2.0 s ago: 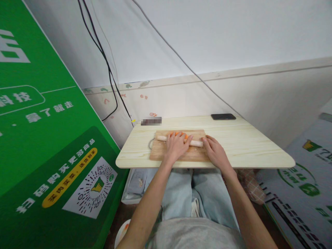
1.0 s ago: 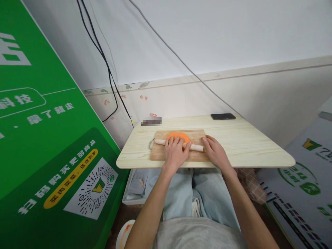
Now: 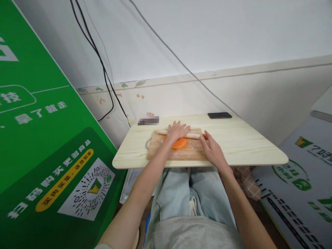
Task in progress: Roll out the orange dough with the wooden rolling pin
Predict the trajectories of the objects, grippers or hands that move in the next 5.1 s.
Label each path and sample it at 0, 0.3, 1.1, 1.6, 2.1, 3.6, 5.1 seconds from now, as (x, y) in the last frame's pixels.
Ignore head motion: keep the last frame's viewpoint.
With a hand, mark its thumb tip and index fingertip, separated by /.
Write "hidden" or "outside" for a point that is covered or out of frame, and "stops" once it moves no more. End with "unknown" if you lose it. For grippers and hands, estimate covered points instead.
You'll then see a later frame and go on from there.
right hand: (200, 136)/(202, 130) (200, 136)/(199, 132) (200, 137)/(197, 134) (200, 137)/(197, 134) (200, 137)/(197, 135) (199, 137)/(196, 137) (199, 137)/(196, 138)

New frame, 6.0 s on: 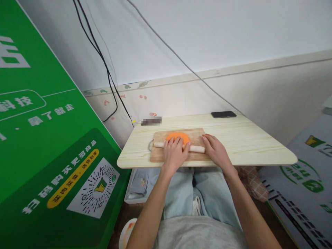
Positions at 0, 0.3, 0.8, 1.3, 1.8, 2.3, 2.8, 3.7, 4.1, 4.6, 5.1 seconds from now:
wooden rolling pin: (179, 147) (179, 144) (180, 136) (179, 136) (179, 140) (179, 144) (179, 134) (179, 136) (179, 140) (180, 137) (180, 140)
left hand: (188, 142)/(185, 141) (188, 138)/(185, 134) (185, 124)/(182, 123) (173, 128)/(171, 127) (172, 131)/(169, 128) (170, 138)/(168, 132) (170, 123)/(168, 124) (170, 130)/(168, 125) (170, 134)/(169, 129) (171, 131)/(169, 127) (173, 135)/(170, 131)
right hand: (203, 137)/(199, 136) (203, 137)/(200, 137) (193, 129)/(191, 125) (185, 130)/(183, 125) (187, 131)/(187, 126) (188, 137)/(187, 131) (185, 122)/(186, 123) (185, 126)/(185, 125) (187, 133)/(188, 127) (185, 128)/(185, 122) (187, 131)/(186, 125)

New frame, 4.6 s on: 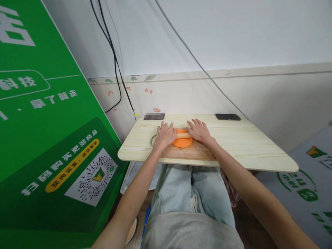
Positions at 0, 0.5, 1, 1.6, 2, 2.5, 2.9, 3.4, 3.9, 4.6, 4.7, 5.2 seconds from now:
wooden rolling pin: (182, 136) (182, 139) (182, 139) (183, 136) (186, 134) (188, 136) (187, 137) (187, 139) (187, 134) (187, 147) (187, 148) (186, 136)
left hand: (174, 128)/(172, 124) (175, 133)/(173, 128) (178, 134)/(175, 130) (187, 126)/(189, 128) (192, 126)/(192, 127) (181, 129)/(183, 129) (177, 130)/(178, 130) (176, 132)/(177, 132) (176, 126)/(178, 122) (177, 143)/(175, 137) (177, 144)/(175, 137) (176, 129)/(174, 123)
right hand: (188, 127)/(188, 121) (190, 130)/(189, 124) (189, 130)/(188, 125) (190, 138)/(187, 135) (194, 137)/(191, 132) (196, 132)/(192, 128) (195, 131)/(198, 123) (197, 133)/(197, 126) (196, 128)/(196, 122) (201, 146)/(203, 136) (201, 147)/(204, 136) (196, 127)/(195, 127)

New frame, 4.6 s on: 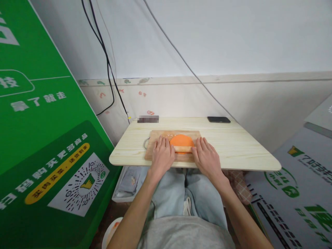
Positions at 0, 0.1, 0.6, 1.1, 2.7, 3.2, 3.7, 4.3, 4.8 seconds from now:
wooden rolling pin: (181, 149) (180, 150) (180, 138) (180, 146) (179, 150) (179, 139) (180, 140) (181, 149) (181, 140)
left hand: (170, 145)/(169, 139) (170, 146)/(169, 139) (170, 131)/(168, 125) (170, 140)/(170, 134) (168, 146)/(167, 138) (170, 132)/(170, 128) (170, 134)/(170, 133) (172, 144)/(172, 138) (173, 131)/(172, 128)
right hand: (194, 147)/(196, 138) (194, 149)/(196, 138) (189, 129)/(188, 129) (192, 140)/(191, 135) (191, 152)/(194, 140) (188, 131)/(191, 125) (190, 132)/(191, 131) (193, 146)/(197, 139) (189, 131)/(190, 128)

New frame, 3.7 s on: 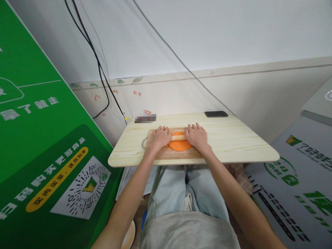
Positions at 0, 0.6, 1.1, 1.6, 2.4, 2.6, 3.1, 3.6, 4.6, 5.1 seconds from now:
wooden rolling pin: (178, 138) (180, 147) (180, 137) (179, 139) (181, 146) (180, 141) (181, 147) (180, 138) (180, 150) (180, 146)
left hand: (169, 132)/(169, 132) (171, 142)/(170, 137) (171, 129)/(170, 126) (171, 131)/(169, 125) (172, 143)/(169, 136) (172, 134)/(170, 130) (173, 143)/(169, 135) (173, 130)/(168, 124) (173, 149)/(171, 140) (171, 142)/(171, 137)
right hand: (188, 129)/(189, 128) (191, 143)/(196, 136) (187, 129)/(188, 126) (189, 130)/(190, 128) (192, 142)/(195, 134) (189, 132)/(190, 133) (191, 144)/(193, 136) (186, 128)/(186, 129) (190, 149)/(188, 141) (189, 141)/(186, 137)

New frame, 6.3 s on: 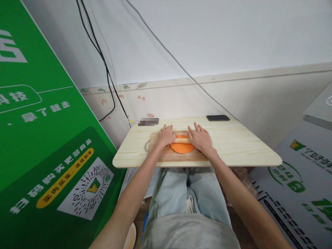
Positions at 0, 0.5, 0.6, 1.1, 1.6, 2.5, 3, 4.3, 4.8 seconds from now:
wooden rolling pin: (182, 140) (181, 141) (181, 142) (181, 149) (182, 147) (181, 140) (186, 138) (189, 138) (188, 137)
left hand: (173, 133)/(172, 126) (171, 133)/(171, 127) (172, 135)/(171, 128) (171, 144)/(173, 136) (174, 141)/(174, 135) (169, 131)/(172, 132) (185, 143)/(185, 139) (182, 150)/(186, 149) (184, 148)/(186, 147)
right hand: (189, 132)/(188, 127) (190, 133)/(189, 128) (191, 136)/(190, 128) (190, 149)/(190, 140) (189, 143)/(188, 138) (187, 130)/(190, 136) (193, 126)/(196, 133) (197, 125)/(199, 134) (196, 125)/(199, 134)

